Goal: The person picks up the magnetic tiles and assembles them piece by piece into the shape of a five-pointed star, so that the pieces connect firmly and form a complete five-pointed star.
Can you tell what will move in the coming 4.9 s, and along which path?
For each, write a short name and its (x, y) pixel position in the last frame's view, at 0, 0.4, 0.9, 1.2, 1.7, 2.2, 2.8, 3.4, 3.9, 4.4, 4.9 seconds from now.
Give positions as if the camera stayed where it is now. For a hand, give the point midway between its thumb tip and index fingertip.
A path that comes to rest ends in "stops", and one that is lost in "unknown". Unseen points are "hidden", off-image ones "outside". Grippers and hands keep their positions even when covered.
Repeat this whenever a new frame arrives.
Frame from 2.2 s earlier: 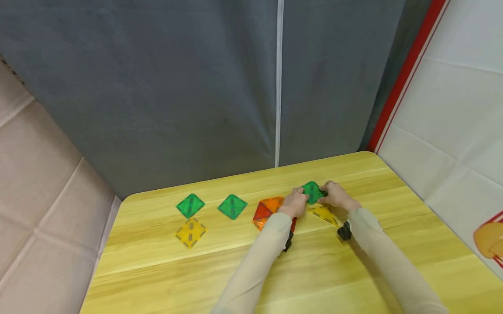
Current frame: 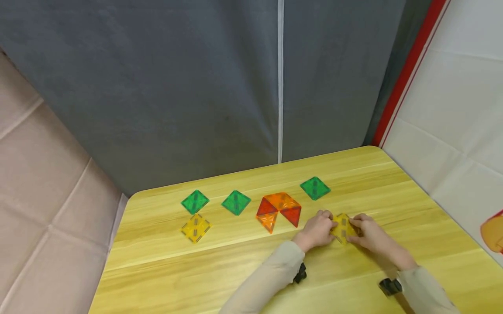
left hand: (338, 232) (332, 230) (292, 215) (273, 210) (271, 211) (273, 211) (273, 205) (268, 214) stops
right hand: (350, 231) (341, 225) (308, 213) (295, 208) (288, 208) (286, 209) (288, 209) stops

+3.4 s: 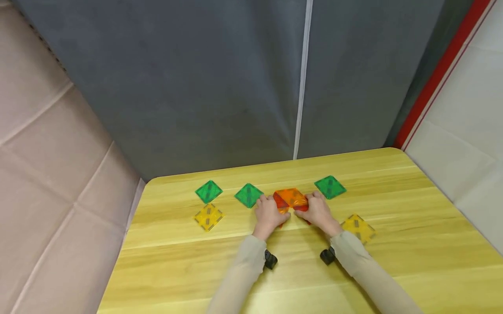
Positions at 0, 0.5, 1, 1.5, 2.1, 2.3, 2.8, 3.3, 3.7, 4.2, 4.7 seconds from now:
left hand: (281, 209) (279, 211) (281, 212) (280, 209) (280, 208) (280, 208) (280, 209) (280, 206) (281, 202) (283, 201) (283, 198)

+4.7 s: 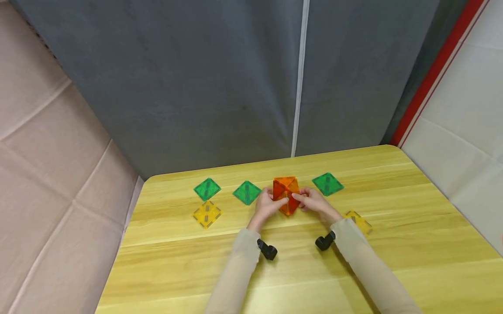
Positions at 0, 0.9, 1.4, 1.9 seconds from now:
left hand: (281, 195) (279, 200) (277, 202) (274, 205)

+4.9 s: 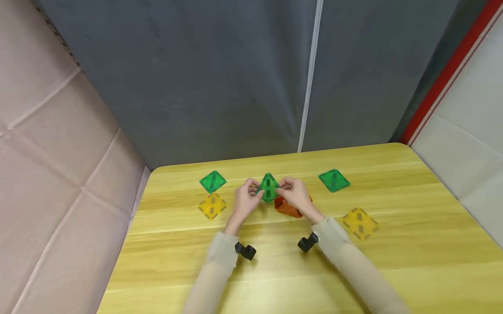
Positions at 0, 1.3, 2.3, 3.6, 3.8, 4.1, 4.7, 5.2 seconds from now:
red and orange magnetic tile assembly: (292, 203) (292, 203) (292, 203) (292, 203) (297, 194) (297, 194) (294, 194) (293, 196)
green magnetic tile diamond: (269, 188) (291, 205) (292, 209) (291, 209) (291, 209) (290, 208) (286, 207) (281, 205)
left hand: (262, 190) (282, 211) (283, 214) (288, 210) (291, 214) (291, 214) (285, 213) (275, 211)
right hand: (277, 191) (303, 215) (301, 220) (304, 208) (305, 189) (297, 186) stops

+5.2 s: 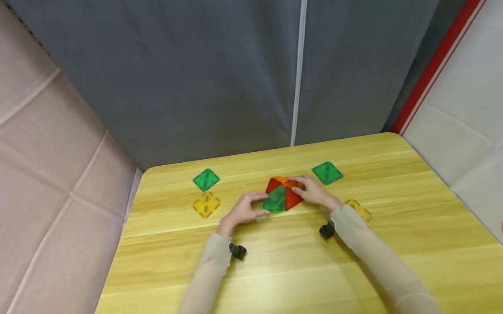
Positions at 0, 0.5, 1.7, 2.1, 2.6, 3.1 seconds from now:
green magnetic tile diamond: (275, 200) (273, 199) (272, 198) (265, 196) (261, 194) (260, 194)
left hand: (269, 206) (265, 204) (265, 203) (257, 195) (252, 191) (241, 189)

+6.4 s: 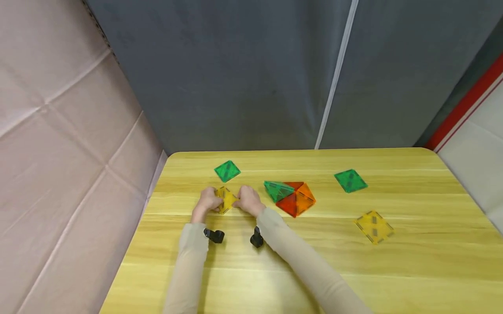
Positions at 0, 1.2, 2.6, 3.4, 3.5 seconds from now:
yellow magnetic tile diamond: (226, 200) (226, 200) (276, 201) (295, 203) (295, 203)
left hand: (217, 197) (218, 198) (269, 203) (287, 203) (287, 204)
right hand: (236, 204) (236, 198) (285, 214) (303, 217) (302, 217)

